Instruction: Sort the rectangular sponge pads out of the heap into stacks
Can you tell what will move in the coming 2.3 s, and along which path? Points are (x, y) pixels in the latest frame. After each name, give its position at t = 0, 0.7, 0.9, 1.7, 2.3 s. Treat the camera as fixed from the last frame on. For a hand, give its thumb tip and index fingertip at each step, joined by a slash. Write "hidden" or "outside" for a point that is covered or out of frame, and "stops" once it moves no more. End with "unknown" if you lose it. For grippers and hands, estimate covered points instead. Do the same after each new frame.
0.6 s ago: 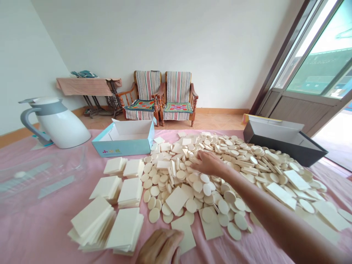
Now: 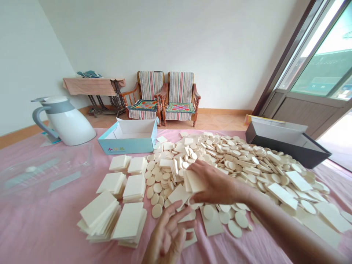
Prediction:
small bunch of cream rectangular sponge pads: (194, 181) (181, 209) (179, 204) (177, 197) (179, 207)
cream rectangular sponge pad: hidden hidden (181, 159) (191, 187) (182, 204)
right hand: (192, 199)/(190, 176) (180, 168)/(172, 169) (186, 161)/(184, 161) (193, 186)/(191, 175) (185, 220)/(176, 185)

